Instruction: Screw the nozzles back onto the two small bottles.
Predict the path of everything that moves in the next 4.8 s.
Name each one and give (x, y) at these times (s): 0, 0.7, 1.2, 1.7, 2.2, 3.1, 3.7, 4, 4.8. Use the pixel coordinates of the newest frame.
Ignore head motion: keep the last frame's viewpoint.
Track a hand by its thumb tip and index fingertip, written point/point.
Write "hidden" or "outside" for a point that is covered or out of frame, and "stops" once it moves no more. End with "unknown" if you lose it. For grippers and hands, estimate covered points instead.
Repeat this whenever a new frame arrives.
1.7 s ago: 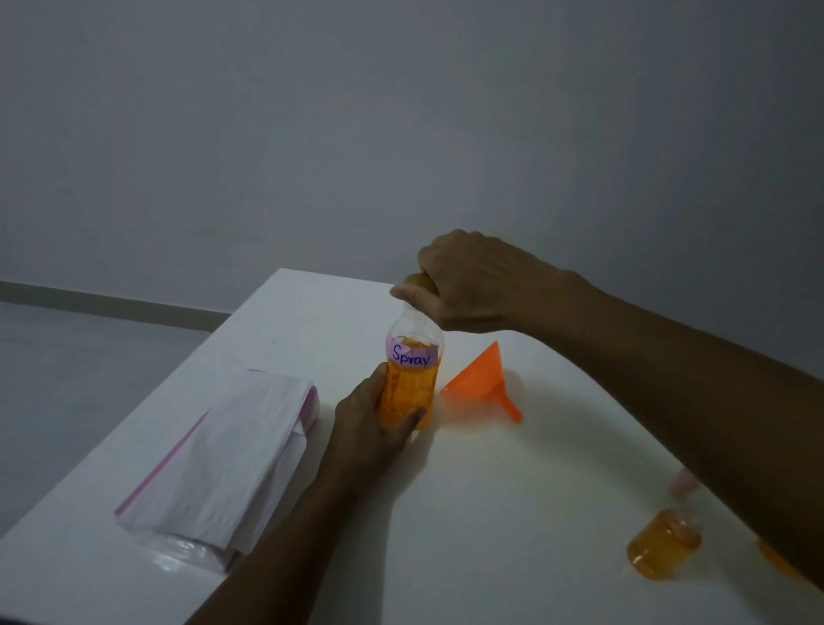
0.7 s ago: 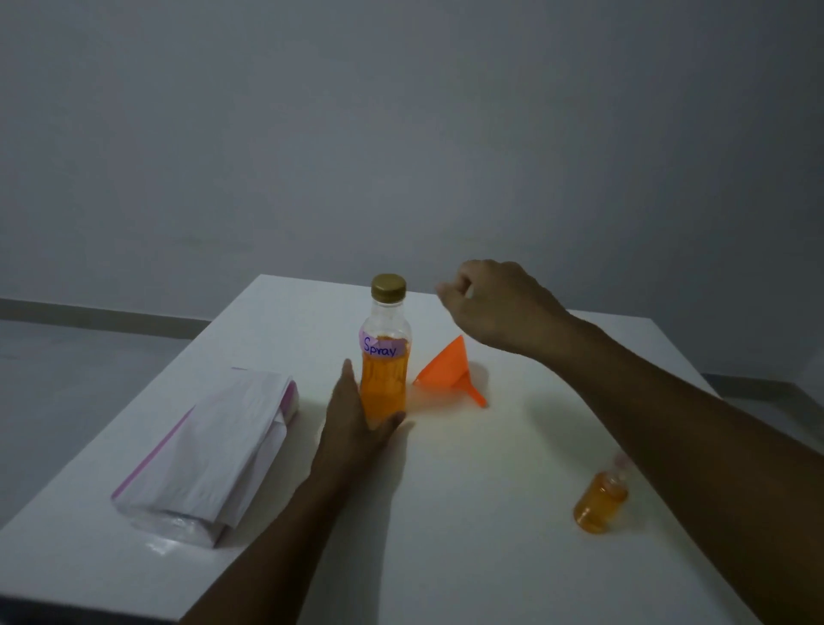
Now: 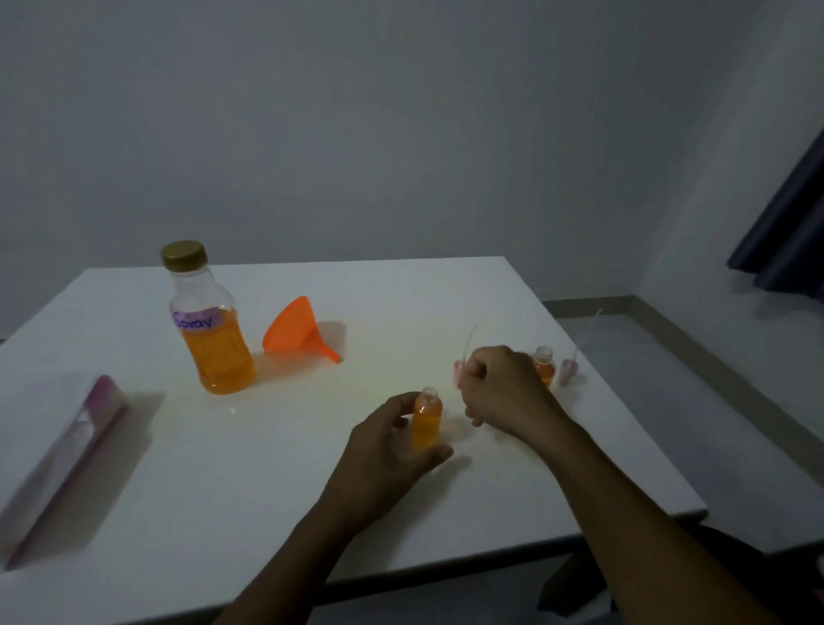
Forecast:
small plain spray bottle: (426, 420) (391, 379) (361, 383) (367, 388) (383, 403) (389, 409) stops
pink spray nozzle: (461, 374) (440, 360) (448, 346) (451, 338) (410, 378) (435, 376) (425, 384) stops
left hand: (451, 449)/(428, 395) (407, 392)/(393, 360) (376, 391)/(360, 360) (385, 396)/(370, 364) (406, 409)/(389, 374) (417, 417)/(400, 385) (415, 417)/(399, 385) (414, 418)/(399, 386) (410, 421)/(398, 387)
right hand: (465, 369)/(466, 387) (433, 359)/(444, 354) (440, 357)/(433, 331) (447, 343)/(434, 325) (406, 384)/(391, 365) (409, 383)/(425, 373) (409, 392)/(418, 379) (413, 396)/(414, 373) (404, 389)/(413, 387)

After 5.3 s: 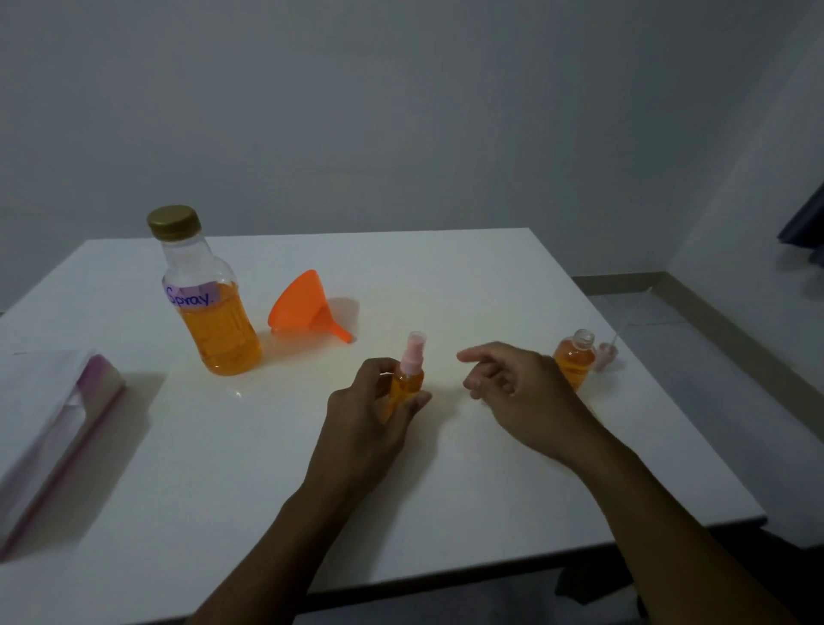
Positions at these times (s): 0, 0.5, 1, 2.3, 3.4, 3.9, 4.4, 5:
small plain spray bottle: (403, 389) (321, 377) (316, 381) stops
pink spray nozzle: (412, 357) (317, 347) (308, 348) stops
small patterned spray bottle: (573, 361) (573, 361) (573, 361) (415, 380) (435, 396) (436, 396) (442, 405) (430, 407)
pale pink spray nozzle: (604, 354) (604, 354) (604, 354) (573, 329) (487, 361) (487, 362) (485, 383) (487, 382)
clear nozzle cover: hidden hidden hidden (594, 331) (502, 355) (501, 350) (501, 363) (501, 378)
clear nozzle cover: (416, 341) (315, 335) (305, 335) stops
left hand: (427, 394)/(404, 367) (347, 381)/(318, 358) (489, 412)/(461, 348) (442, 396)/(413, 357) (464, 413)/(442, 365) (462, 414)/(441, 367) (466, 424)/(447, 374) (452, 428)/(439, 378)
right hand: (472, 379)/(459, 354) (505, 469)/(485, 418) (590, 444)/(576, 430) (546, 347)/(551, 314) (478, 378)/(466, 347) (474, 385)/(477, 345) (484, 381)/(497, 378) (472, 394)/(480, 388)

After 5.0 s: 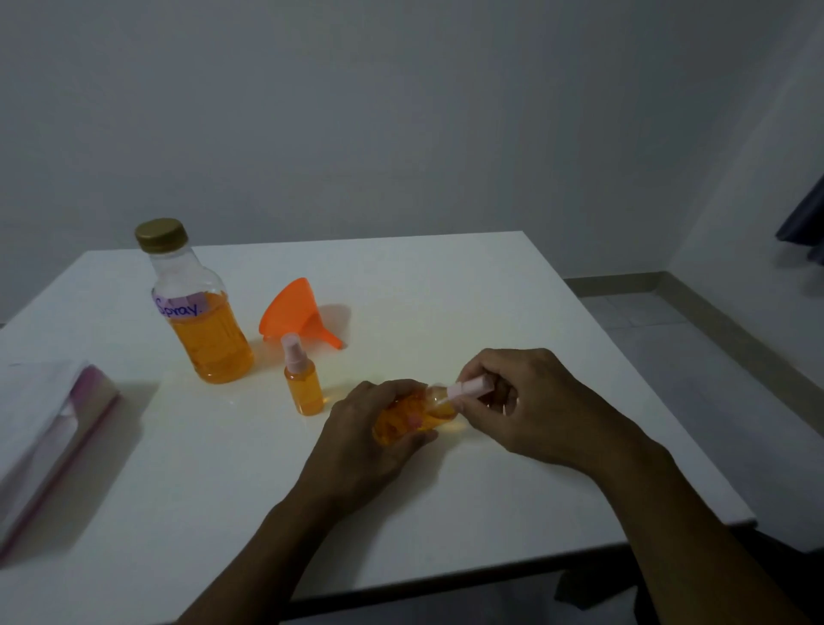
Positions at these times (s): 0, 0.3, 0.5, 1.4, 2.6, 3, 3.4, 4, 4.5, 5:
small patterned spray bottle: (413, 414) (421, 424) (428, 426) (420, 407) (422, 397) (419, 392) (422, 400) (413, 398) (292, 438) (170, 413)
pale pink spray nozzle: (470, 388) (475, 404) (482, 406) (442, 358) (426, 364) (420, 362) (431, 365) (439, 370) (307, 359) (152, 366)
clear nozzle cover: (484, 384) (488, 402) (495, 403) (534, 330) (517, 348) (517, 349) (501, 348) (453, 357) (311, 341) (145, 352)
left hand: (436, 434)/(424, 384) (438, 442)/(434, 392) (446, 449)/(439, 397) (445, 423)/(427, 349) (446, 378)/(433, 337) (439, 373)/(430, 344) (453, 398)/(426, 356) (443, 415)/(431, 370) (332, 400)/(323, 351) (199, 391)/(156, 359)
right hand: (455, 400)/(464, 394) (453, 403)/(485, 424) (458, 402)/(488, 429) (530, 330)/(522, 315) (507, 354)/(507, 340) (507, 354)/(508, 341) (496, 346)/(495, 325) (451, 368)/(451, 340) (422, 376)/(416, 347) (280, 370)/(301, 334)

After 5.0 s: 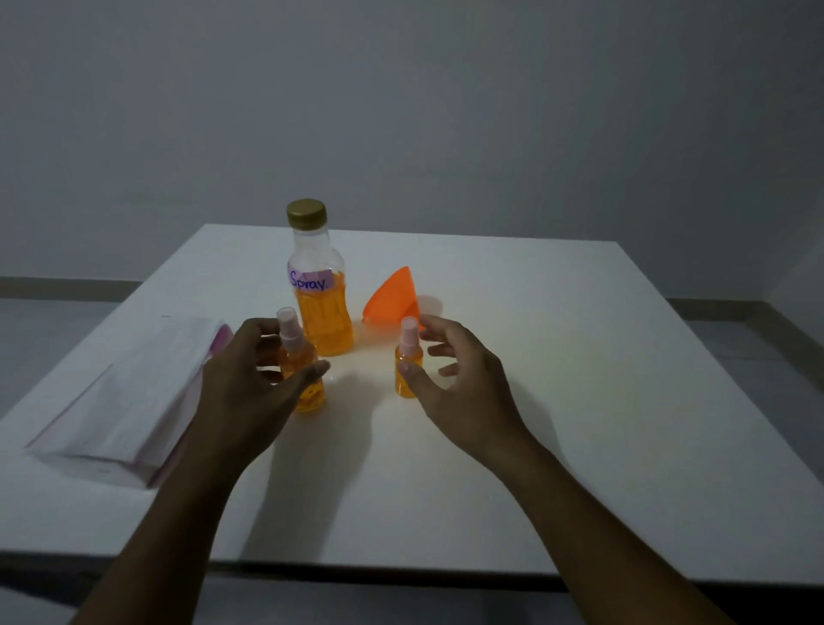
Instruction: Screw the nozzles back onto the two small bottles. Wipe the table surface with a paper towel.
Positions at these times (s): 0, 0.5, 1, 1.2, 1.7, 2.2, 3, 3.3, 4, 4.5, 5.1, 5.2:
small plain spray bottle: (408, 371) (435, 381) (503, 404) (510, 404) (520, 403) (496, 398) (507, 393) (491, 394) (317, 403) (292, 420) stops
pink spray nozzle: (409, 338) (454, 334) (526, 380) (536, 380) (536, 356) (516, 364) (535, 367) (515, 371) (311, 361) (280, 387) stops
clear nozzle cover: (409, 326) (458, 323) (540, 360) (552, 360) (641, 335) (643, 332) (560, 346) (527, 359) (310, 349) (276, 376) stops
white paper towel: (129, 393) (129, 393) (129, 393) (129, 393) (129, 393) (129, 393) (129, 393) (129, 393) (129, 393) (129, 393) (168, 363) (170, 360)
left hand: (326, 360)/(290, 325) (370, 358)/(345, 281) (541, 414)/(540, 375) (545, 416)/(550, 375) (544, 400)/(531, 316) (524, 381)/(535, 343) (541, 406)/(526, 380) (522, 413)/(504, 385) (336, 403)/(325, 368) (320, 443)/(281, 384) (147, 426)/(150, 430) (140, 420)/(145, 428)
right hand: (402, 350)/(417, 319) (441, 342)/(452, 334) (532, 360)/(529, 357) (546, 358)/(538, 356) (640, 339)/(632, 327) (641, 337)/(635, 325) (559, 353)/(557, 327) (525, 370)/(529, 342) (461, 469)/(444, 423) (457, 476)/(441, 437) stops

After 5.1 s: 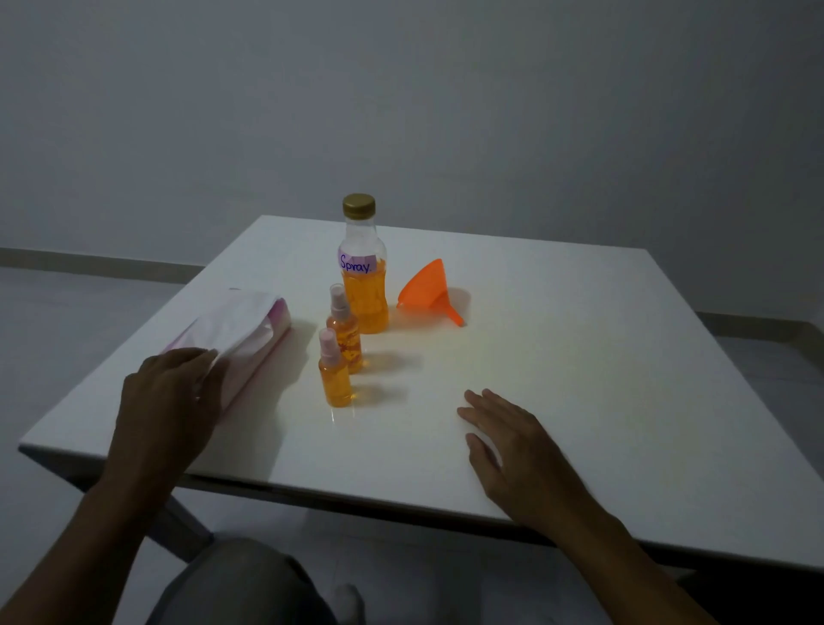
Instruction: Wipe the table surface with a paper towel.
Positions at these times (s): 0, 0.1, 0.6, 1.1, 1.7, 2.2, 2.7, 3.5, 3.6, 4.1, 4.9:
white paper towel: (232, 329) (233, 327) (226, 314) (445, 461) (508, 427) (500, 380) (628, 346) (611, 344) (508, 337) (636, 377) (647, 368)
left hand: (224, 369)/(223, 375) (220, 363)/(220, 372) (197, 347)/(197, 329) (449, 401)/(471, 407) (478, 360)/(484, 336) (449, 386)/(452, 363) (443, 385)/(445, 364) (446, 386)/(448, 364) (443, 385)/(442, 360) (444, 384)/(431, 356) (441, 385)/(433, 354)
right hand: (472, 440)/(460, 408) (472, 441)/(460, 408) (471, 439)/(460, 409) (517, 442)/(493, 380) (519, 406)/(525, 363) (520, 396)/(512, 363) (607, 360)/(617, 333) (605, 355)/(608, 336) (520, 356)/(516, 333) (659, 393)/(658, 359) (667, 382)/(668, 355)

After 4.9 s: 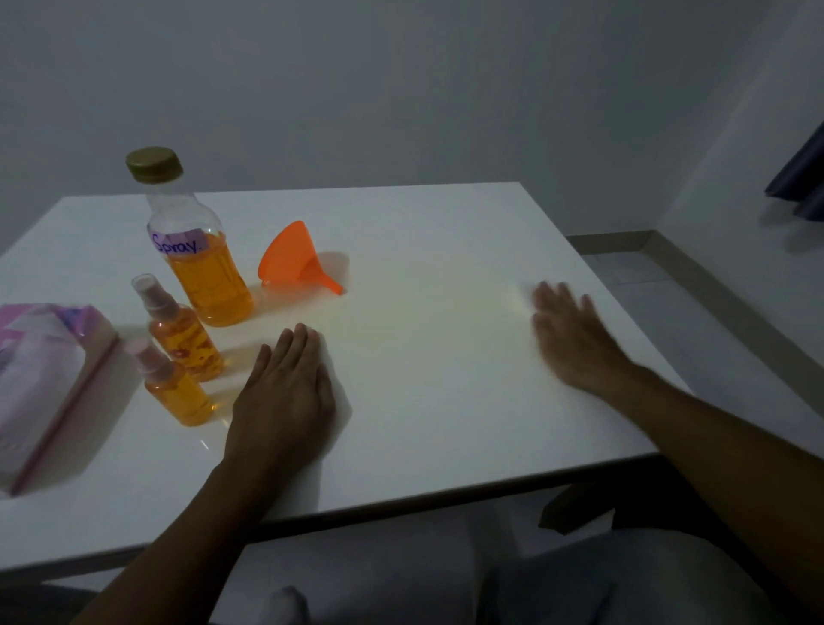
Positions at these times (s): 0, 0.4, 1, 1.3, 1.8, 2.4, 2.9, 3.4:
white paper towel: (528, 300) (381, 301) (477, 319) (526, 373) (787, 481) (704, 591) hidden hidden
left hand: (319, 368)/(309, 333) (320, 365)/(309, 328) (321, 371)/(310, 337) (371, 369)/(363, 335) (611, 391)/(597, 352) (607, 397)/(597, 365) (421, 383)/(414, 343) (352, 398)/(339, 350)
right hand: (546, 310)/(545, 284) (396, 319)/(390, 292) (483, 338)/(479, 308) (529, 377)/(504, 347) (804, 486)/(780, 505) (719, 536)/(698, 520) (592, 369)/(570, 329) (444, 378)/(446, 326)

